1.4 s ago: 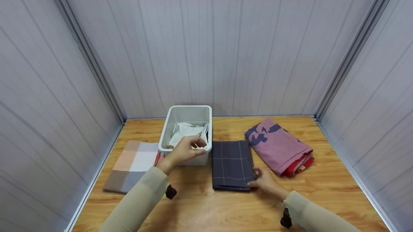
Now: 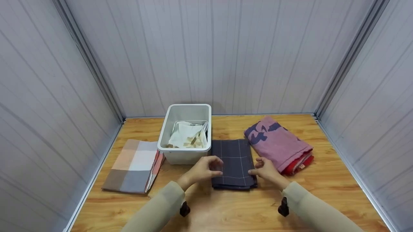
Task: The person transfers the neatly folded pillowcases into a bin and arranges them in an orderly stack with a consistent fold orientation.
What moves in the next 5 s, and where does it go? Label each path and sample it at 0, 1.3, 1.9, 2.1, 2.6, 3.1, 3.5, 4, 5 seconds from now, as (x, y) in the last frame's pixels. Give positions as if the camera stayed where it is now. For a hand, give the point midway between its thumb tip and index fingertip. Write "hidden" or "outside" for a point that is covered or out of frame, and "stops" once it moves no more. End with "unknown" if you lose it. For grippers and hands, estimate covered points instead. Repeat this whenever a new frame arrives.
dark navy grid-patterned pillowcase: (233, 164) (232, 164) (233, 166) (234, 167) (234, 169) (235, 169) (236, 168) (237, 164) (241, 158)
left hand: (220, 168) (213, 166) (217, 168) (218, 166) (219, 166) (219, 165) (220, 163) (219, 160) (224, 153)

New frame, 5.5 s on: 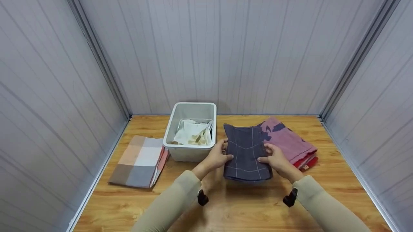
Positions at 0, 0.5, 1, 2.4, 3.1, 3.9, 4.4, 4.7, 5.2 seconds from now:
dark navy grid-patterned pillowcase: (247, 153) (246, 148) (243, 145) (228, 141) (219, 140) (211, 139) (207, 138) (205, 137) (202, 136)
left hand: (230, 147) (229, 142) (225, 140) (209, 136) (200, 136) (192, 134) (189, 134) (187, 133) (184, 131)
right hand: (257, 152) (256, 148) (255, 144) (239, 140) (230, 140) (222, 138) (219, 136) (217, 137) (214, 136)

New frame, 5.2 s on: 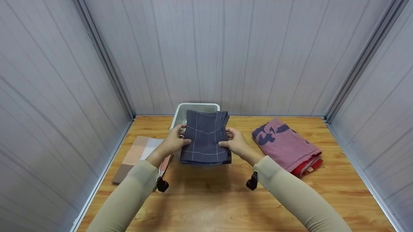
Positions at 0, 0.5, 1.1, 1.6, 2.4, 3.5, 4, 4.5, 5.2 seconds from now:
dark navy grid-patterned pillowcase: (206, 137) (204, 135) (202, 127) (199, 121) (197, 119) (194, 122) (195, 127) (196, 133) (196, 133)
left hand: (187, 132) (186, 129) (183, 122) (180, 116) (179, 113) (176, 119) (176, 118) (182, 118) (181, 121)
right hand: (218, 137) (217, 134) (216, 128) (214, 121) (211, 119) (206, 124) (209, 124) (211, 123) (216, 122)

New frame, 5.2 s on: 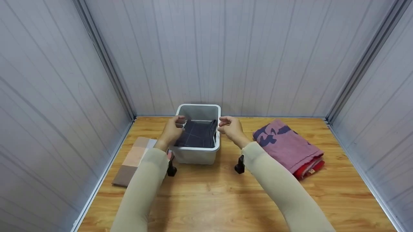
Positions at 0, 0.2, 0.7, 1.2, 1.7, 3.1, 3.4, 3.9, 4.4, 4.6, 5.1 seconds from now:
left hand: (182, 122) (182, 123) (183, 127) (181, 130) (179, 132) (157, 139) (156, 146) (160, 153) (154, 155) (148, 156) (136, 160)
right hand: (217, 123) (217, 124) (216, 126) (217, 131) (217, 136) (215, 139) stops

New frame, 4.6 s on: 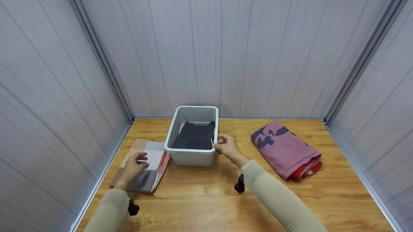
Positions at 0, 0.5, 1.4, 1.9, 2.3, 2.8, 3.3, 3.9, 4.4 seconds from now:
peach, white and gray checked pillowcase: (145, 166) (145, 166) (145, 166) (142, 165) (143, 165) (144, 165) (146, 164) (148, 157) (147, 156)
left hand: (146, 158) (134, 162) (124, 169) (121, 169) (123, 169) (126, 165) (128, 158) (134, 145) (137, 139)

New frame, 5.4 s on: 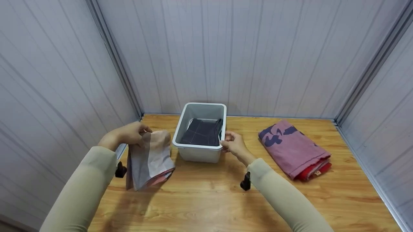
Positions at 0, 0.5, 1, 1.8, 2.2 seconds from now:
peach, white and gray checked pillowcase: (150, 160) (147, 168) (152, 175) (189, 168) (194, 166)
left hand: (147, 138) (148, 144) (156, 150) (190, 147) (194, 144)
right hand: (220, 137) (220, 138) (215, 138) (216, 151) (224, 159)

